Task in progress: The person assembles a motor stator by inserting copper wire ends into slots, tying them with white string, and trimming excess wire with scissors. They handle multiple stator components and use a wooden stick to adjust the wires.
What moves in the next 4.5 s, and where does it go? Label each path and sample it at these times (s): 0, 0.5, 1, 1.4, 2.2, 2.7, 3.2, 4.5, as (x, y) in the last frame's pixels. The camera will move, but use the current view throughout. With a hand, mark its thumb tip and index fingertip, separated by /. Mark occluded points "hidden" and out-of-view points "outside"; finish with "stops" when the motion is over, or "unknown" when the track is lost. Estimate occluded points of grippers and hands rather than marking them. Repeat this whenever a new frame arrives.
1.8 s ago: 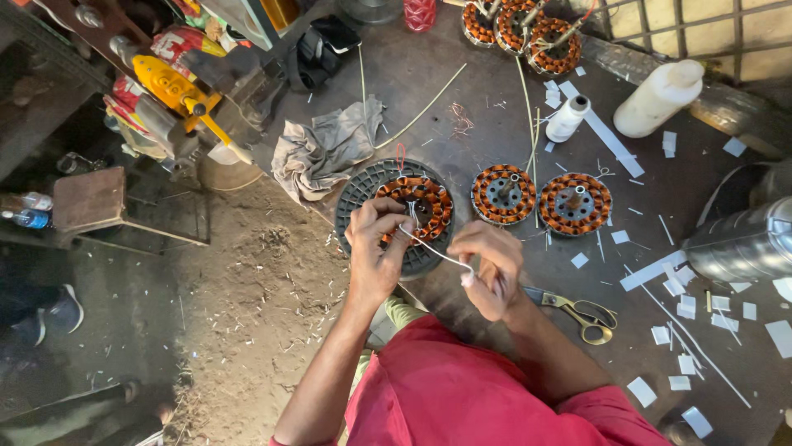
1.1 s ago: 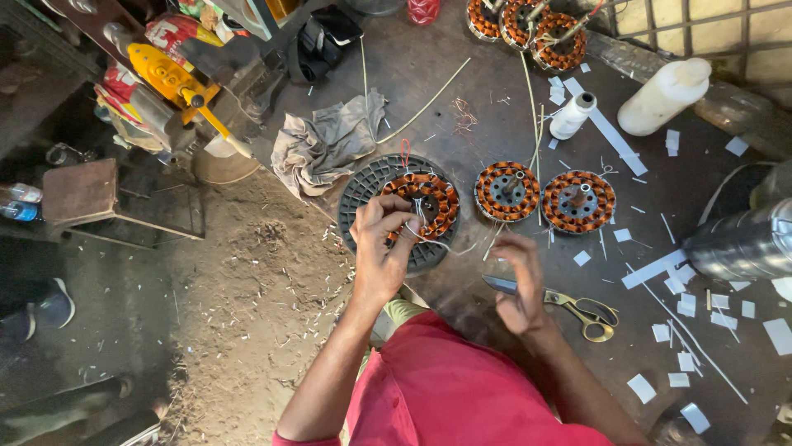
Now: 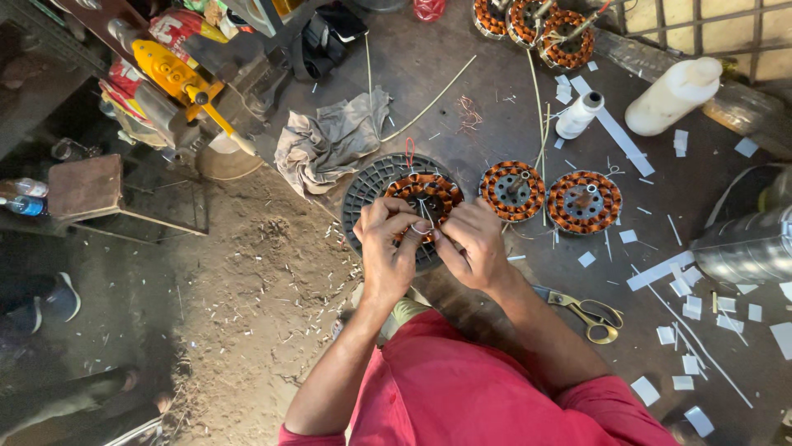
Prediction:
copper-wound stator with red leads: (423, 203) (425, 213) (426, 213) (428, 217) (417, 200) (414, 211) (418, 212) (414, 219)
brass-handled scissors: (567, 302) (567, 302) (567, 302) (567, 302) (567, 302) (550, 297) (552, 298) (492, 285)
white string: (424, 224) (418, 215) (431, 226) (424, 227) (409, 230) (398, 262) (417, 268) (405, 255)
left hand: (421, 226)/(421, 222) (381, 220)/(379, 216) (429, 252)/(423, 249) (413, 268)/(415, 257) (409, 191)/(401, 191) (411, 209)/(404, 201) (412, 211)/(406, 201) (413, 229)/(408, 219)
right hand: (439, 236)/(454, 240) (464, 227)/(475, 235) (450, 250)/(449, 250) (451, 258)/(461, 251) (424, 306)/(424, 289) (589, 324)/(572, 297) (587, 318)/(577, 296) (549, 301)/(520, 312)

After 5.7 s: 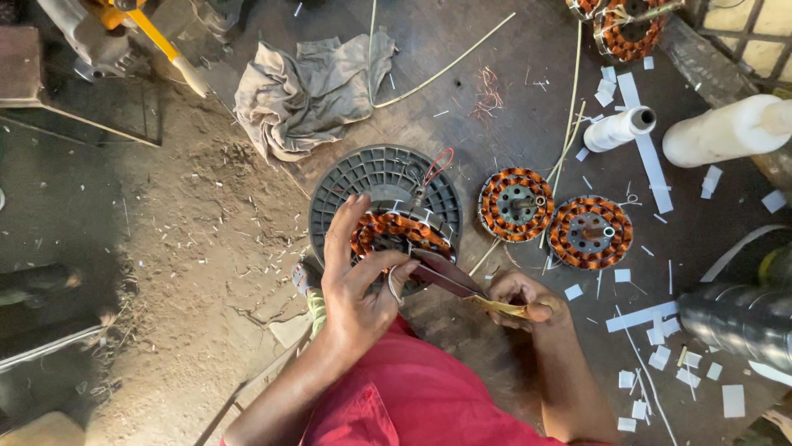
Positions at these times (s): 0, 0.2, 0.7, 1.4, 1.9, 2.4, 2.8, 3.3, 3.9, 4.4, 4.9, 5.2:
copper-wound stator with red leads: (401, 238) (401, 237) (401, 246) (398, 247) (400, 245) (403, 248) (404, 250) (405, 250) (397, 250) (400, 262) (395, 252) (395, 252)
brass-handled scissors: (479, 297) (482, 301) (450, 291) (441, 290) (442, 294) (444, 298) (445, 300) (445, 299) (429, 296) (481, 299) (482, 312) (499, 361)
white string: (394, 287) (393, 290) (394, 308) (382, 304) (384, 306) (388, 310) (391, 310) (387, 314) (378, 344) (400, 416) outside outside
left hand: (410, 269)/(402, 257) (412, 268)/(403, 257) (413, 276)/(404, 263) (415, 276)/(406, 262) (412, 276)/(403, 263) (413, 280)/(404, 268) (413, 279)/(405, 271) (412, 277)/(404, 269) (407, 279)/(396, 271) (406, 293)/(397, 287) (405, 372)/(412, 369) (398, 372)/(409, 363)
right hand: (543, 316)/(499, 319) (552, 323)/(504, 327) (521, 314)/(473, 318) (520, 314)/(470, 326) (491, 324)/(469, 326) (481, 328)/(471, 327) (479, 325)/(472, 328) (477, 322)/(469, 325) (463, 323)/(465, 320) (501, 333)/(491, 326) (490, 343)/(500, 333) (454, 398)/(457, 349)

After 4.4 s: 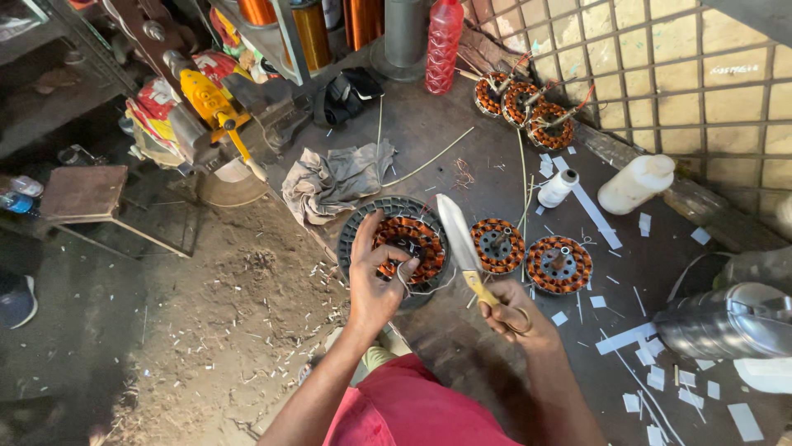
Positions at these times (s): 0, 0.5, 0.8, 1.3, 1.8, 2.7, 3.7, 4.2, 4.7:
copper-wound stator with red leads: (408, 249) (404, 242) (404, 242) (404, 242) (404, 242) (398, 225) (395, 230) (397, 228) (401, 224)
brass-handled scissors: (471, 275) (480, 313) (487, 289) (487, 289) (487, 289) (487, 289) (476, 299) (492, 317) (451, 290)
white string: (421, 291) (449, 323) (441, 320) (456, 309) (489, 297) (466, 280) stops
left hand: (415, 265)/(408, 259) (421, 317)/(425, 306) (415, 323)/(423, 307) (385, 313)/(387, 311) (387, 317)/(384, 314) (358, 320)/(355, 316) (392, 197)/(398, 186) (401, 196)/(403, 183) (403, 193)/(407, 178)
right hand: (494, 310)/(487, 315) (493, 350)/(500, 343) (463, 357)/(459, 310) (526, 304)/(528, 299) (568, 297)/(577, 272) (401, 242)/(395, 231) (502, 337)/(493, 314) (495, 339)/(506, 344) (513, 323)/(461, 334)

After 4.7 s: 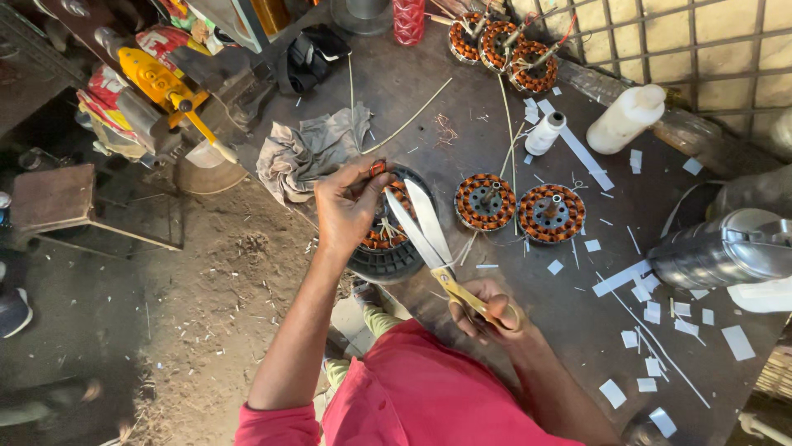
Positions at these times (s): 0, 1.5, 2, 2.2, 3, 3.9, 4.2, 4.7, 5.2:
copper-wound stator with red leads: (384, 213) (384, 214) (384, 224) (384, 224) (395, 184) (556, 98) (550, 87) (553, 95) (553, 95)
copper-wound stator: (485, 202) (485, 202) (485, 202) (485, 202) (485, 202) (485, 202) (485, 202) (477, 198) (382, 201)
brass-handled scissors: (444, 275) (427, 241) (467, 302) (462, 294) stops
left hand: (383, 180)/(385, 163) (382, 183)/(384, 166) (283, 207)/(279, 199) (273, 269)/(276, 262) (338, 296)/(334, 288) (348, 307)/(345, 297) (350, 309)/(349, 301) (354, 310)/(352, 301) (350, 320)/(347, 313)
right hand: (512, 304)/(460, 318) (436, 281)/(439, 282) (477, 336)/(488, 329) (454, 302)/(460, 287) (415, 154)/(413, 165) (573, 73)/(568, 78) (585, 66)/(583, 64) (486, 193)/(491, 182) (401, 185)/(395, 169)

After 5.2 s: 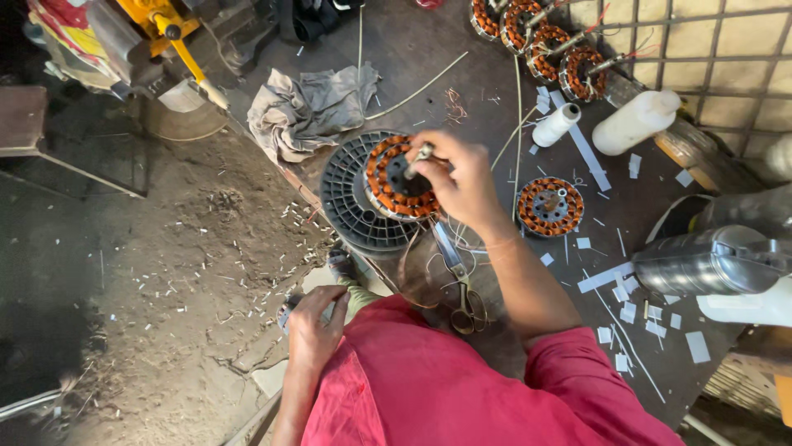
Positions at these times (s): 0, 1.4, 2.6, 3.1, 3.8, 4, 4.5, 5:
copper-wound stator: (403, 178) (375, 196) stops
brass-handled scissors: (458, 273) hidden (450, 281) (472, 273) (473, 291) (473, 286) (467, 283) (453, 299)
left hand: (344, 298)/(342, 290) (368, 253)/(355, 216) (406, 319)/(418, 323) (406, 318)/(418, 324) (405, 322)/(416, 329) (406, 324)/(417, 332) (402, 329)/(413, 341) (399, 328)/(411, 337)
right hand: (422, 160)/(418, 142) (402, 268)/(397, 266) (437, 260)/(446, 225) (462, 258)/(458, 255) (420, 295)/(409, 281) (416, 297)/(411, 284) (420, 298)/(418, 290) (417, 316)/(418, 314)

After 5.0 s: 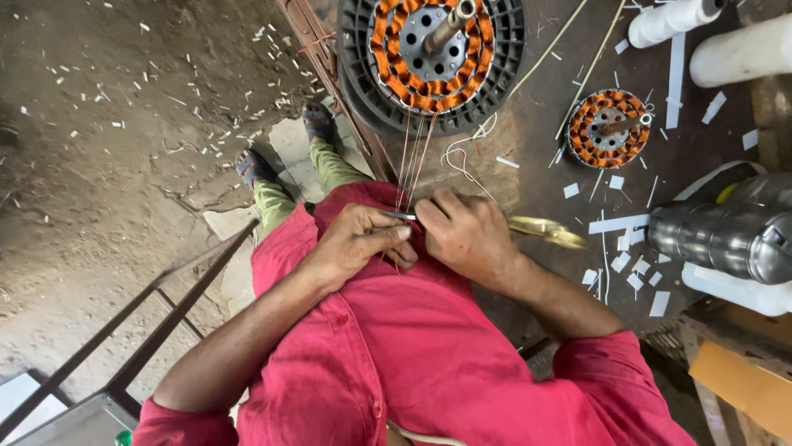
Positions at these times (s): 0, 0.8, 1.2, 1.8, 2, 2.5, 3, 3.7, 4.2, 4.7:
brass-handled scissors: (495, 223) (486, 236) (515, 231) (545, 237) (569, 237) (590, 233) stops
black plastic spool: (428, 52) (428, 52) (428, 52) (428, 52) (428, 52) (441, 25) (436, 28) (434, 134) (424, 128) (575, 41)
left hand: (405, 233)/(414, 245) (404, 240)/(408, 260) outside outside outside (262, 191)/(262, 175) (318, 147)/(317, 126) outside outside outside
right hand: (431, 226)/(434, 224) (405, 236)/(413, 222) (428, 215)/(428, 205) (480, 231)/(484, 215) (512, 229)/(517, 213) (495, 134)/(506, 92) (465, 121)/(470, 83) (486, 169)/(492, 161) (468, 167)/(483, 148) (562, 156)/(600, 99)

